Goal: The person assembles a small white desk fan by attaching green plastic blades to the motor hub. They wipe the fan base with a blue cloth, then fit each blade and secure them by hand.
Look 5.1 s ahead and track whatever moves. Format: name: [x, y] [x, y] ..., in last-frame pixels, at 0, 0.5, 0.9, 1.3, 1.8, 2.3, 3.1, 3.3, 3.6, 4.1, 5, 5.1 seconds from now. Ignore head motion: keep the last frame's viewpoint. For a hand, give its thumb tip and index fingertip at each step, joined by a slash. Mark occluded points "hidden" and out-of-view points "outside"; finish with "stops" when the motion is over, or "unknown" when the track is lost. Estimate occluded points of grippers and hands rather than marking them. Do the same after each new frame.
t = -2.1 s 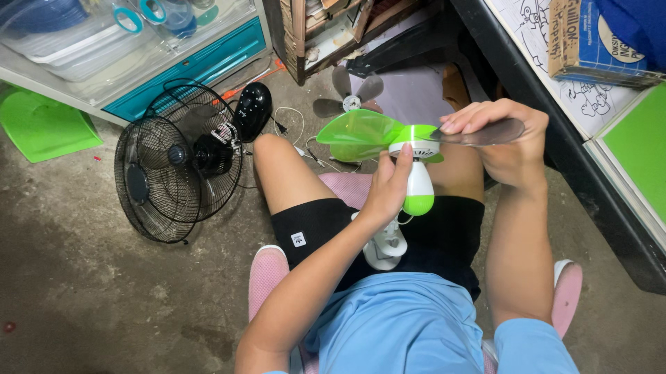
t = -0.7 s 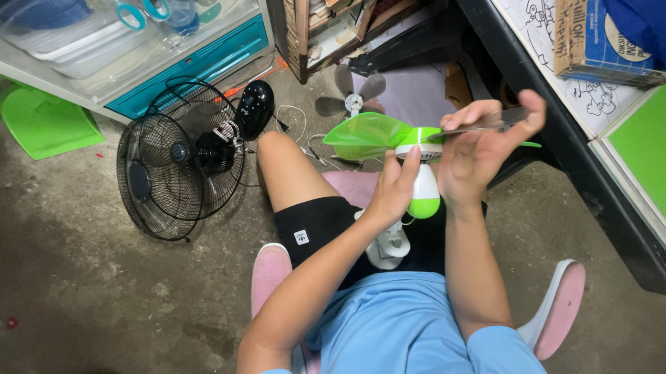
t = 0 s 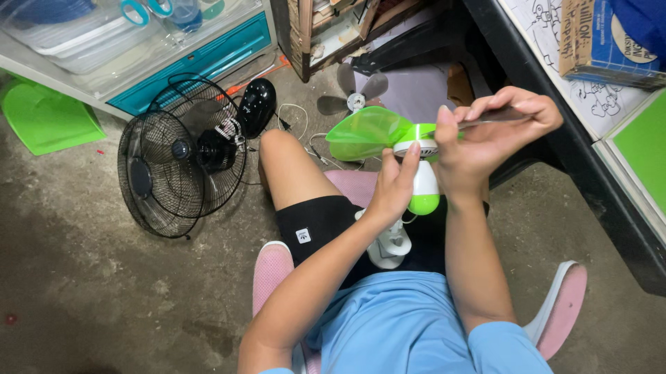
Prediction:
white clip fan with green blades: [419, 171] [410, 169] [412, 167] [411, 168] [414, 167] [416, 166] [426, 164] [426, 166] [424, 166] [421, 171] [404, 147] [413, 149]
translucent grey fan blade: [489, 122] [474, 115] [464, 100] [462, 102] [455, 99] [461, 112] hidden hidden hidden hidden [475, 104] [480, 108]
left hand: [414, 148]/[405, 147] [400, 144]/[397, 142] [400, 143]/[399, 144] [399, 143]/[401, 144] [403, 140]/[426, 160] [419, 139]/[426, 155] [431, 152]/[395, 146] [431, 154]/[388, 132] [428, 155]/[404, 129] [422, 153]/[404, 146] [400, 125]/[384, 100] [405, 124]/[384, 104]
right hand: [440, 108]/[510, 108] [426, 101]/[490, 105] [420, 94]/[479, 89] [418, 92]/[480, 84] [441, 112]/[473, 91] [484, 123]/[473, 97] [462, 145]/[453, 131] [453, 148]/[450, 135] [453, 148]/[451, 135] [453, 151]/[452, 147] [370, 180]/[375, 166] [379, 174]/[381, 170]

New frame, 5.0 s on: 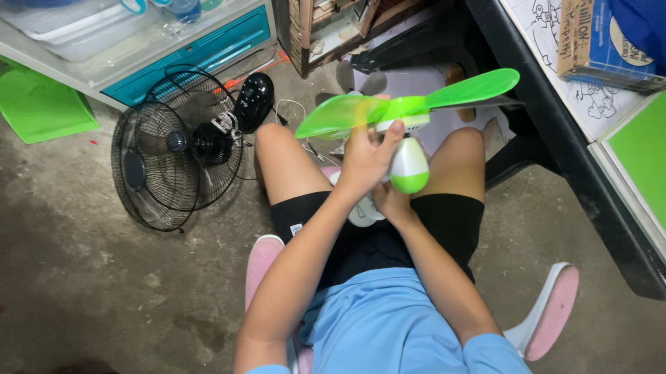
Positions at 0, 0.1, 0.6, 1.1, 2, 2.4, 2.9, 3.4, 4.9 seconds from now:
white clip fan with green blades: [406, 145] [415, 147] [416, 131] [410, 134] [415, 134] [401, 128] [395, 136] [402, 134] [399, 133]
translucent grey fan blade: [479, 103] [484, 106] [480, 82] [368, 83] hidden hidden [414, 138] [362, 81] hidden
left hand: [403, 123]/[387, 97] [407, 122]/[386, 102] [370, 116]/[372, 70] [381, 159]/[375, 150] [353, 199]/[353, 195] [407, 138]/[409, 133] [378, 111]/[405, 71] [344, 183]/[343, 181] [370, 191]/[359, 181]
right hand: [372, 178]/[377, 164] [380, 172]/[383, 168] [389, 163]/[391, 180] [386, 166]/[387, 178] [386, 164]/[387, 178] [379, 173]/[385, 169] [374, 172]/[377, 179] [378, 169]/[381, 179] [379, 169]/[381, 174]

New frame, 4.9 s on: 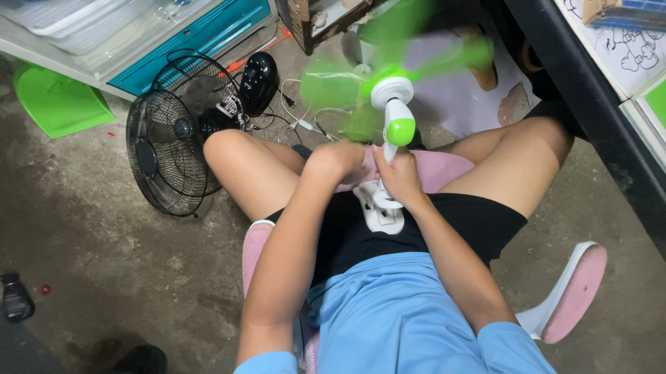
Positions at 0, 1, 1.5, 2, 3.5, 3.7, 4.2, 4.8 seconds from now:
white clip fan with green blades: [395, 109] [393, 112] [398, 113] [396, 115] [403, 123] [407, 122] [400, 109] [406, 121]
translucent grey fan blade: hidden [327, 83] [426, 42] [450, 75] [478, 62] [482, 60] [446, 35] [465, 45]
left hand: [368, 173]/[357, 162] [368, 123]/[369, 106] [358, 158]/[352, 147] [354, 109]/[377, 62] [393, 117]/[391, 104] [391, 120]/[397, 91] [369, 117]/[375, 77] [388, 124]/[388, 83]
right hand: [376, 149]/[379, 154] [375, 155]/[379, 154] [375, 151]/[378, 164] [374, 152]/[378, 162] [379, 160]/[382, 149] [380, 159]/[383, 149] [385, 157]/[388, 148] [386, 175]/[388, 170]

